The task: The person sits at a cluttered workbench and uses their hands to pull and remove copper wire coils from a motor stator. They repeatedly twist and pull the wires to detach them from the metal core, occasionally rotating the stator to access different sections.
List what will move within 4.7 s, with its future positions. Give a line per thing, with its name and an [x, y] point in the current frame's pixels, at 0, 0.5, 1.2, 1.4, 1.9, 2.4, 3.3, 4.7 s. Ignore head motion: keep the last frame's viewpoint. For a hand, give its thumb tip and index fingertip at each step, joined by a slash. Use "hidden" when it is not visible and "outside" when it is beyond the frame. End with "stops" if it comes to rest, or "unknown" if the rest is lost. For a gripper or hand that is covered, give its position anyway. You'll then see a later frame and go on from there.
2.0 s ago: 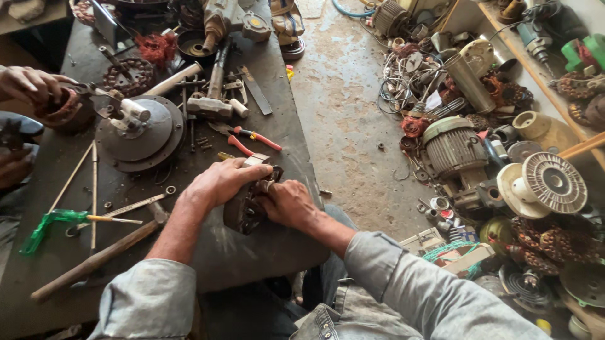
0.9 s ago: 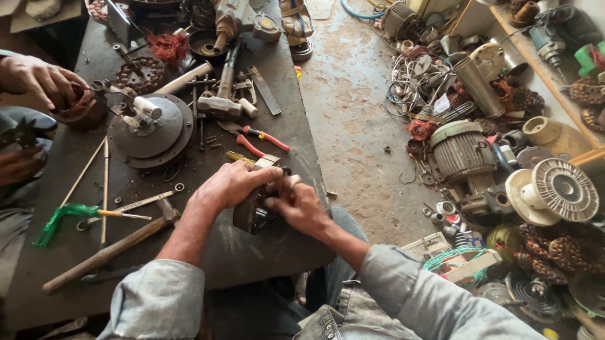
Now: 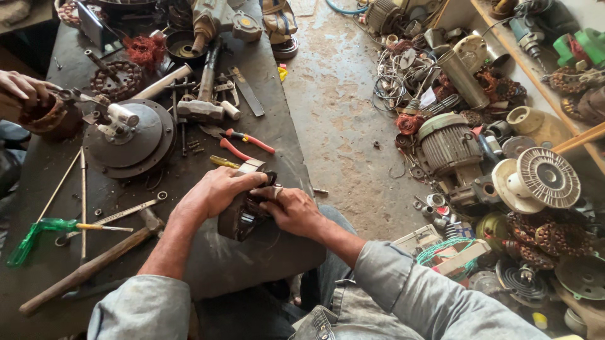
left hand: [247, 187]/[265, 180] [247, 187]/[265, 179] [255, 178]/[258, 176] [255, 176]/[257, 172] [258, 171]/[248, 184] [259, 170]/[249, 180] [259, 170]/[246, 186] [260, 169]/[253, 175]
right hand: [261, 205]/[253, 191] [256, 218]/[253, 193] [274, 199]/[274, 194] [265, 204]/[271, 197] [265, 197]/[267, 191] [264, 200]/[270, 192] [265, 197]/[270, 184] [268, 191]/[266, 186]

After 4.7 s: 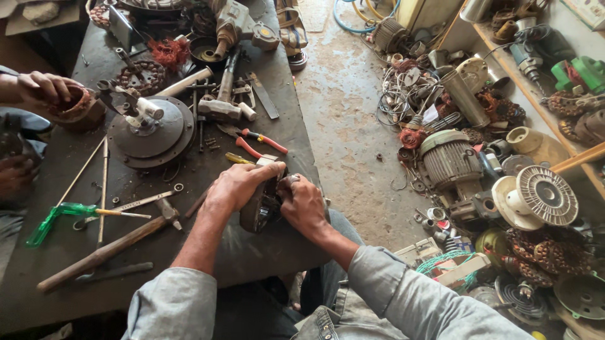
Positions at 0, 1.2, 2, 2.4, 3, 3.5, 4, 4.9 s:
metal motor stator with copper wire coils: [262, 196] [265, 201] [260, 199] [273, 210] [267, 212] [271, 213] [270, 215] [264, 214]
left hand: [280, 166]/[269, 173] [286, 177]/[263, 181] [278, 174]/[261, 184] [293, 211]/[275, 197] [280, 241]/[259, 198] [280, 235]/[253, 206] [281, 246]/[261, 190] [267, 235]/[262, 204]
right hand: [283, 189]/[281, 184] [281, 201]/[278, 200] [282, 190]/[273, 194] [289, 193]/[277, 206] [274, 206]/[269, 213] [282, 199]/[278, 216] [285, 209]/[285, 212] [276, 200]/[290, 212]

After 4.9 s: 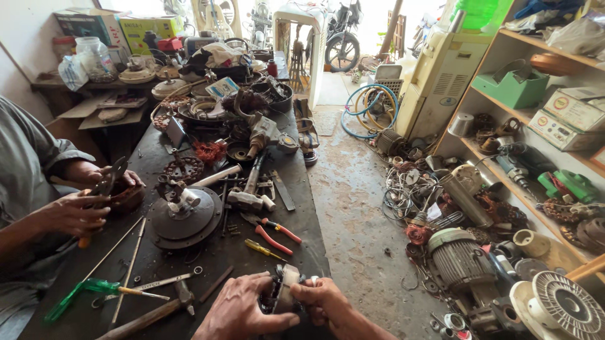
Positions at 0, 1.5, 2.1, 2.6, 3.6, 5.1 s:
metal motor stator with copper wire coils: [285, 297] [289, 292] [273, 288] [263, 280] [277, 280] [273, 281]
left hand: [291, 318]/[284, 287] [304, 304]/[276, 293] [281, 277]/[276, 279] [263, 257]/[262, 277] [291, 264]/[279, 246] [275, 281]/[280, 270]
right hand: [295, 284]/[309, 297] [304, 284]/[310, 295] [294, 275]/[291, 270] [293, 289]/[279, 286] [295, 321]/[292, 281] [300, 292]/[295, 282]

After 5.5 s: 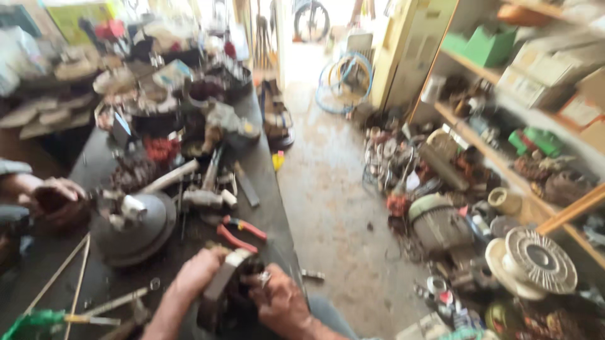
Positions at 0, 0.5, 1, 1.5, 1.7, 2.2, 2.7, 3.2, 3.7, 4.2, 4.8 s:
metal motor stator with copper wire coils: [230, 291] [229, 302] [232, 307] [233, 307] [233, 301] [227, 308] [228, 309] [229, 319] [236, 311] stops
left hand: [223, 263]/[229, 258] [224, 278]/[231, 272] [227, 298]/[236, 282] [230, 307]/[237, 291] [228, 299]/[232, 283] [227, 297]/[236, 289] [223, 293]/[233, 283] [218, 316]/[227, 304] [228, 308]/[233, 294] [231, 316]/[236, 294] [226, 314]/[235, 296]
right hand: [253, 292]/[244, 282] [245, 309]/[239, 291] [242, 313]/[237, 296] [239, 303]/[237, 294] [239, 300]/[239, 293] [238, 308]/[242, 296] [241, 316]/[247, 302] [240, 321]/[242, 305] [245, 312]/[246, 296] [250, 306]/[247, 297] [244, 314]/[246, 296]

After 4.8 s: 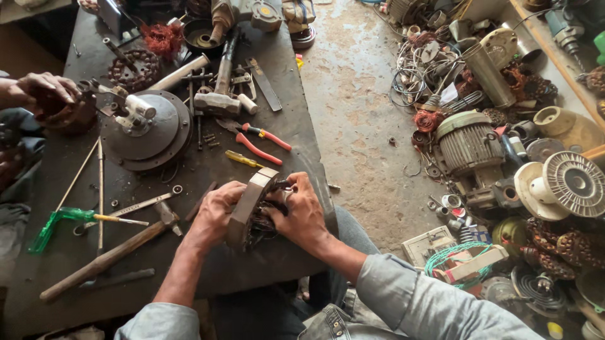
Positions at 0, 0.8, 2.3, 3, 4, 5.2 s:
left hand: [249, 211]/[256, 195] [237, 193]/[248, 195] [259, 211]/[257, 193] [261, 203]/[258, 193] [265, 202]/[260, 191] [249, 200]/[252, 192]
right hand: [266, 213]/[268, 197] [268, 212]/[268, 200] [270, 210]/[270, 202] [271, 212]/[275, 203] [273, 246]/[269, 224] [274, 246]/[270, 222]

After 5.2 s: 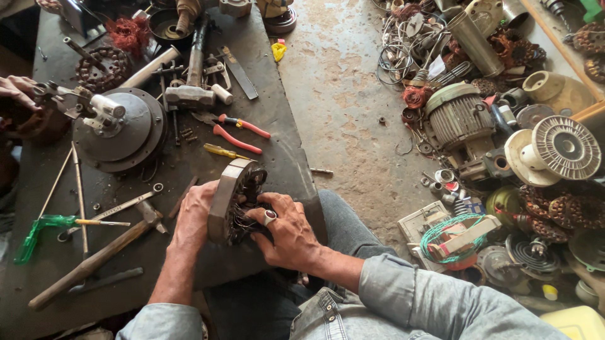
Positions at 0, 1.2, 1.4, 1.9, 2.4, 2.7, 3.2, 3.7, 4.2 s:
left hand: [228, 194]/[232, 186] [221, 205]/[229, 186] [221, 200]/[231, 190] [231, 211]/[235, 189] [232, 206]/[241, 183] [226, 196]/[235, 184] [222, 196]/[231, 183] [223, 210]/[231, 199] [221, 202]/[226, 190]
right hand: [256, 238]/[249, 214] [254, 252]/[243, 218] [254, 253]/[243, 218] [252, 251]/[240, 214] [259, 230]/[252, 189] [264, 225]/[265, 186] [266, 220]/[263, 190] [261, 224]/[258, 192] [262, 222]/[257, 198]

